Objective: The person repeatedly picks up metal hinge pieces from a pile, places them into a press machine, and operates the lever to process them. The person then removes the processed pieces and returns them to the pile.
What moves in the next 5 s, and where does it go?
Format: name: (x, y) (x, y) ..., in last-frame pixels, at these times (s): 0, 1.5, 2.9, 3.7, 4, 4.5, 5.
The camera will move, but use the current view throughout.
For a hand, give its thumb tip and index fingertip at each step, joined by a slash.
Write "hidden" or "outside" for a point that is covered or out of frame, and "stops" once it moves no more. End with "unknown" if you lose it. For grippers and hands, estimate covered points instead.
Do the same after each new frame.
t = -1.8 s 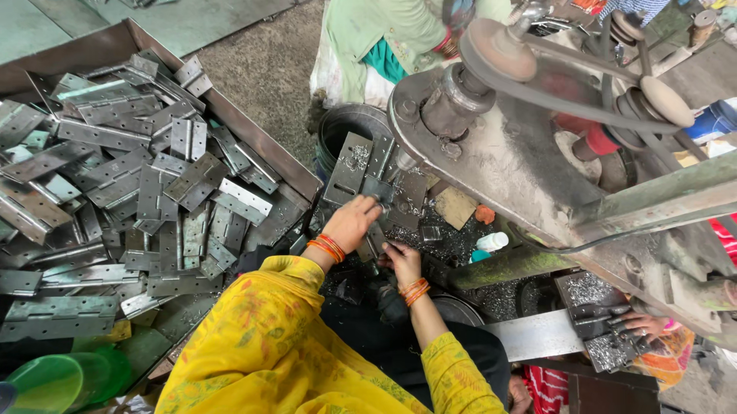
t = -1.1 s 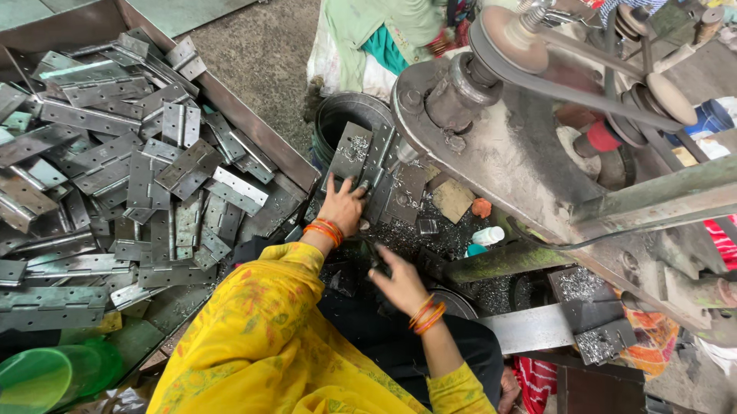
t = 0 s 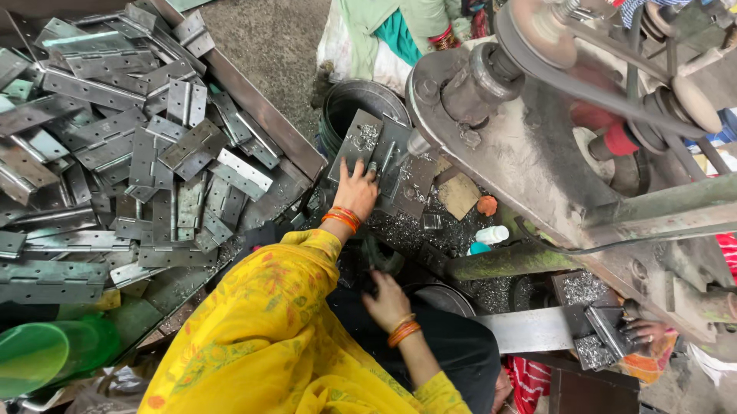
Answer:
steel hinge: (387, 162) (392, 152) (394, 194) (382, 181) (386, 171) (387, 166) (393, 159)
left hand: (372, 193)/(370, 187) (385, 179)/(383, 166) (371, 179)/(363, 161) (374, 213)/(372, 192) (374, 196)/(372, 183) (376, 190)/(375, 181) (380, 196)/(377, 187)
right hand: (364, 293)/(372, 271) (364, 302)/(368, 280) (415, 220)/(424, 211) (361, 304)/(367, 275) (372, 284)/(380, 258) (370, 288)/(376, 264) (359, 300)/(364, 279)

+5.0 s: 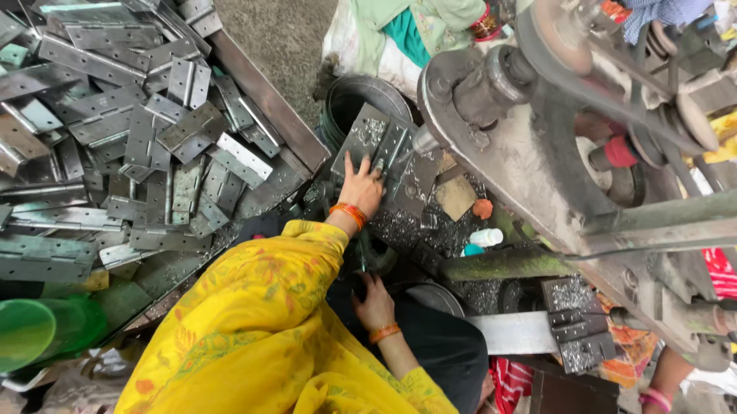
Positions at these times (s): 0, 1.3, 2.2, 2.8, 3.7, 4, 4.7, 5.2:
press lever with black grip: (360, 260) (358, 233) (360, 233) (361, 234) (356, 257) (359, 239) (352, 255) (353, 254)
steel hinge: (394, 149) (193, 186) hidden hidden hidden hidden hidden hidden
steel hinge: hidden hidden (194, 183) (258, 156) (381, 157) (380, 152) stops
left hand: (379, 186)/(376, 177) (197, 195)/(195, 190) (212, 211)/(206, 188) (269, 172)/(251, 151) (366, 206)/(371, 186) (360, 193)/(359, 181) (368, 178)/(366, 173) (370, 173)/(369, 165)
right hand: (352, 289)/(358, 268) (362, 264)/(368, 244) (363, 269)/(367, 249) (359, 266)/(365, 246) (347, 290)/(354, 267) (358, 266)/(365, 246) (342, 290)/(349, 267) (346, 285)/(354, 262)

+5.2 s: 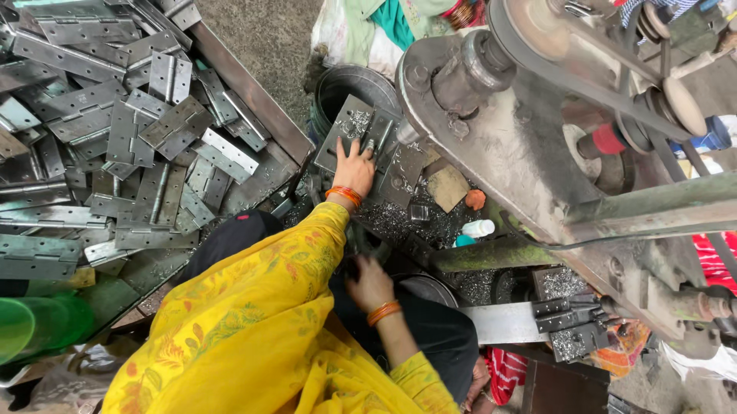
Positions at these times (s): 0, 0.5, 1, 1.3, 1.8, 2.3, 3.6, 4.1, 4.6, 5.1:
press lever with black grip: (354, 245) (360, 234) (353, 248) (361, 226) (360, 227) (364, 236) (355, 245) (354, 245) (358, 239) (354, 250)
steel hinge: (383, 139) (388, 129) (389, 130) (378, 156) (367, 177) (398, 176) (384, 143) (386, 136) (386, 131) (379, 131)
left hand: (371, 164)/(371, 156) (376, 160)/(375, 146) (373, 159)/(372, 154) (360, 192)/(359, 182) (364, 197)/(364, 186) (370, 167)/(362, 148) (372, 169)/(370, 159) (372, 162)/(371, 158) (372, 165)/(371, 158) (366, 162)/(364, 155)
right hand: (346, 275)/(355, 253) (359, 259)/(366, 239) (348, 277)/(355, 255) (359, 253)/(367, 234) (366, 240)/(376, 223) (411, 201)/(422, 192) (347, 280)/(356, 256) (349, 280)/(358, 255) (358, 267)/(365, 246) (354, 274)/(362, 251)

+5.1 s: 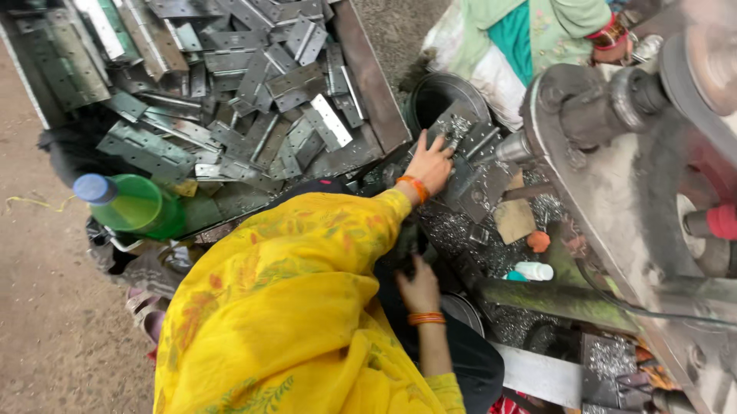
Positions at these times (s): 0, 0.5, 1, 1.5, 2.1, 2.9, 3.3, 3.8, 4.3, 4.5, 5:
press lever with black grip: (407, 246) (420, 229) (421, 230) (424, 225) (422, 228) (411, 240) (419, 229) (418, 237) (409, 239) (421, 228) (421, 229)
steel hinge: (470, 144) (305, 135) stops
steel hinge: (264, 139) (264, 122) (271, 136) (417, 145) (475, 156) (479, 148) (478, 147) (484, 146) (494, 139) (483, 142) (460, 177)
left hand: (446, 169)/(446, 162) (268, 138)/(268, 131) (270, 150)/(257, 134) (400, 154)/(400, 123) (434, 204)/(441, 182) (450, 174)/(445, 170) (448, 173)/(447, 168) (453, 174)/(451, 168) (459, 163)/(459, 157) (453, 169)/(449, 163) (426, 200)/(429, 192)
right hand: (399, 269)/(413, 250) (413, 257)/(421, 241) (410, 256)/(420, 241) (410, 254)/(419, 239) (410, 254)/(421, 238) (394, 268)/(409, 247) (407, 259)/(421, 242) (408, 259)/(422, 242) (387, 270)/(398, 252) (407, 254)/(418, 238) (409, 252)/(422, 237)

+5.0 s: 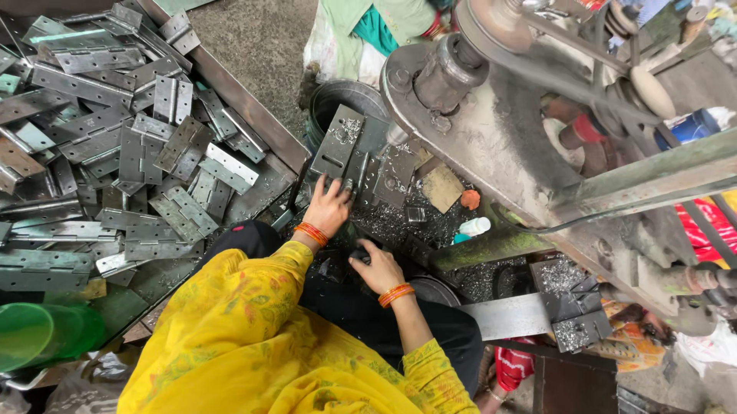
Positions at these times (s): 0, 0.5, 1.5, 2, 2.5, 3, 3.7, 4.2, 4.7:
press lever with black grip: (354, 233) (355, 237) (356, 238) (357, 230) (353, 241) (353, 253) (349, 253) (349, 253) (357, 238)
steel hinge: (362, 175) (380, 194) (369, 159) (369, 160) (369, 161) (371, 160) (369, 151) (370, 142) (371, 131)
left hand: (348, 206)/(349, 198) (355, 182)/(360, 171) (353, 182)/(357, 173) (354, 183)/(353, 178) (354, 185)/(355, 178) (357, 185)/(361, 175) (356, 178)/(358, 169) (365, 171)/(362, 170) (366, 165)/(363, 159)
right hand: (352, 258)/(360, 239) (402, 212)/(412, 202) (349, 272)/(364, 242) (355, 257)/(367, 229) (352, 271)/(363, 240) (342, 287)/(356, 255) (346, 286)/(359, 254) (346, 285)/(356, 256) (357, 262)/(365, 238)

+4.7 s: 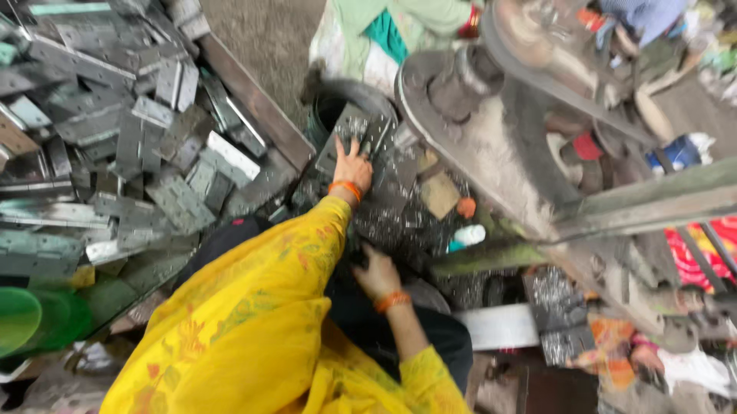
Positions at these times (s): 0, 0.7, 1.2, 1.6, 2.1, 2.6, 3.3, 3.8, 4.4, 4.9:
steel hinge: (378, 138) (259, 180) (207, 190) stops
steel hinge: (181, 204) (181, 204) (178, 203) (250, 170) (369, 164) (374, 152) (376, 151) (378, 152) (379, 149) (380, 145)
left hand: (368, 170)/(365, 164) (282, 188)/(272, 180) (197, 222)/(173, 210) (264, 178)/(240, 165) (360, 222)/(353, 214) (361, 201)/(363, 191) (359, 194)/(356, 187) (366, 185)/(362, 179) (366, 181)/(364, 179) (370, 181)/(366, 174)
right hand: (353, 267)/(362, 244) (359, 265)/(368, 244) (355, 265)/(365, 243) (353, 266)/(362, 242) (353, 267)/(362, 243) (344, 283)/(358, 254) (353, 275)/(363, 248) (356, 265)/(367, 239) (356, 271)/(365, 246) (345, 286)/(352, 262)

